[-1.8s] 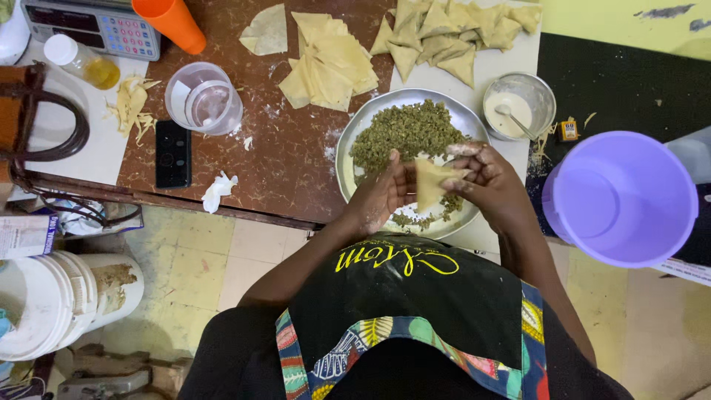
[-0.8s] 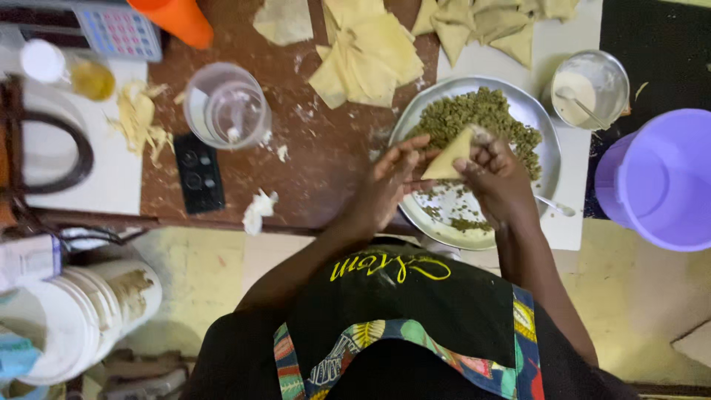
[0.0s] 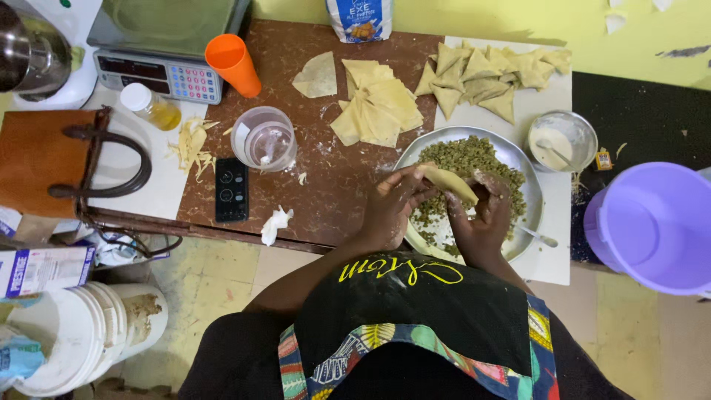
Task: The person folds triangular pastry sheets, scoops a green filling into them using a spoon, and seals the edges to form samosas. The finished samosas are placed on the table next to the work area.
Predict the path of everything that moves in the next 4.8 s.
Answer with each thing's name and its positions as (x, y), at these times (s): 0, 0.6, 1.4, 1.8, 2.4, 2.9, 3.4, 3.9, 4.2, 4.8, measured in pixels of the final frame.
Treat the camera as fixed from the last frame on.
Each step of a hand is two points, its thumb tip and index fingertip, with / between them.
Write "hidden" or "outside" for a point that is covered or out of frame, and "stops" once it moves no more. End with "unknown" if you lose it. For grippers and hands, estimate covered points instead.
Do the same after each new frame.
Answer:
folded triangular samosa: (450, 183) (483, 202) (471, 209) (464, 190) (441, 199) (446, 189) (514, 60) hidden hidden hidden
triangular pastry wrapper: hidden hidden hidden hidden hidden hidden hidden (391, 91) (401, 140) (439, 175)
left hand: (421, 172)/(430, 172) (446, 195)/(453, 188) (441, 194)/(463, 192) (453, 194)/(456, 180) (426, 185)/(436, 178) (411, 171)/(421, 164) (388, 174)/(398, 169) (383, 177)/(391, 173) (400, 159)/(388, 141) (432, 174)/(433, 171)
right hand: (446, 196)/(478, 179) (487, 216)/(519, 192) (481, 210)/(484, 182) (468, 197)/(474, 167) (447, 207)/(450, 182) (457, 189)/(464, 166) (514, 61)/(520, 54) (395, 117)/(399, 105) (407, 136)/(404, 121) (447, 178)/(452, 160)

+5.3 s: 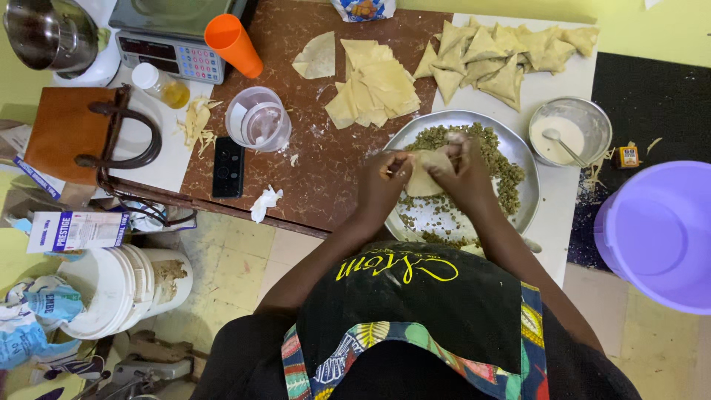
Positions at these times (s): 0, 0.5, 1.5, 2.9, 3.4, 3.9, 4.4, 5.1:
triangular pastry wrapper: (427, 172) (426, 178) (443, 211) (413, 186) (406, 182) (409, 180) (437, 173) (431, 182)
metal filling spoon: (530, 244) (530, 244) (530, 244) hidden (500, 185) (490, 199) (469, 188) (487, 188)
left hand: (411, 165)/(408, 159) (405, 180)/(406, 150) (449, 224)/(458, 195) (427, 229)/(438, 200) (421, 221)/(432, 192) (420, 216)/(429, 185) (441, 202)/(448, 168) (441, 204)/(445, 162)
right hand: (429, 168)/(448, 143) (447, 177)/(447, 147) (439, 198)/(416, 182) (541, 187)/(544, 187) (507, 191)/(512, 192) (485, 191)/(490, 199) (474, 188)/(481, 195) (494, 174)/(494, 178)

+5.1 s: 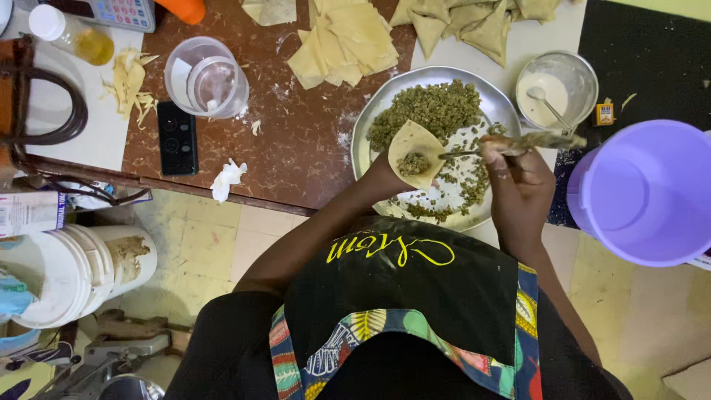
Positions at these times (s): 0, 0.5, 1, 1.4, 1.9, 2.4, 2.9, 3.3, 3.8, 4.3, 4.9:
triangular pastry wrapper: (416, 154) (421, 163) (429, 157) (432, 157) (427, 157) (424, 156) (402, 145) (391, 150) (387, 146) (408, 146) (416, 155)
metal filling spoon: (467, 152) (450, 160) (465, 155) (461, 165) (461, 170) (458, 170) (500, 139) (453, 172) (456, 152) (445, 143) (440, 166)
left hand: (426, 180)/(429, 131) (434, 199)/(442, 127) (435, 181)/(440, 155) (438, 180)/(442, 155) (440, 176)/(444, 150) (440, 176)/(443, 150) (422, 173)/(425, 149) (415, 178)/(418, 153) (415, 175)/(416, 149) (430, 168)/(431, 141) (428, 171)/(427, 144)
right hand: (490, 150)/(489, 154) (446, 165)/(450, 153) (456, 160)/(461, 151) (457, 168)/(484, 133) (463, 168)/(498, 125) (463, 169)/(492, 134) (510, 143)/(501, 150) (463, 179)/(466, 181) (467, 155)/(473, 172) (466, 162)/(469, 162) (458, 175)/(455, 175)

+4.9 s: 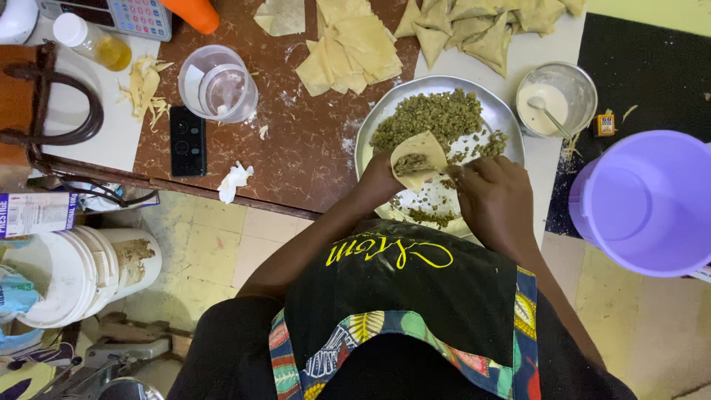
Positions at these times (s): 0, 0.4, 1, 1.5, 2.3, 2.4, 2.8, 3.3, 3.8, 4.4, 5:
triangular pastry wrapper: (418, 160) (420, 156) (411, 149) (436, 153) (439, 149) (438, 156) (441, 156) (442, 148) (443, 150) (444, 148) (440, 164)
metal filling spoon: (440, 169) (443, 163) (479, 178) hidden hidden hidden hidden hidden hidden hidden (512, 206)
left hand: (429, 175)/(429, 150) (424, 180)/(425, 153) (422, 179)/(423, 153) (429, 187)/(438, 166) (434, 180)/(439, 165) (435, 177)/(440, 165) (441, 177)/(444, 167) (440, 177)/(443, 155) (434, 171)/(440, 147) (442, 176)/(443, 166) (447, 177)/(450, 166)
right hand: (458, 178)/(455, 177) (467, 174)/(463, 176) (486, 186)/(492, 180) (459, 137)/(468, 144) (436, 194)/(442, 187) (439, 186)/(444, 179) (443, 175)/(446, 172) (445, 176)/(439, 173) (441, 180)/(439, 168) (457, 179)/(469, 163) (440, 181)/(450, 152)

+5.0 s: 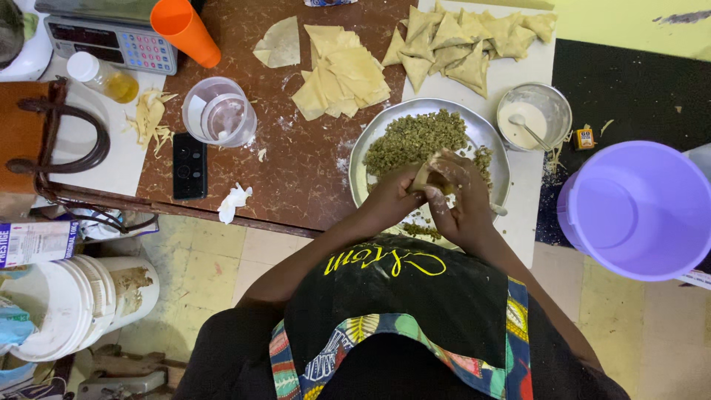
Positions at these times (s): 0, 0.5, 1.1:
right hand: (430, 189)/(438, 161) (453, 182)/(455, 159) (439, 190)/(443, 164)

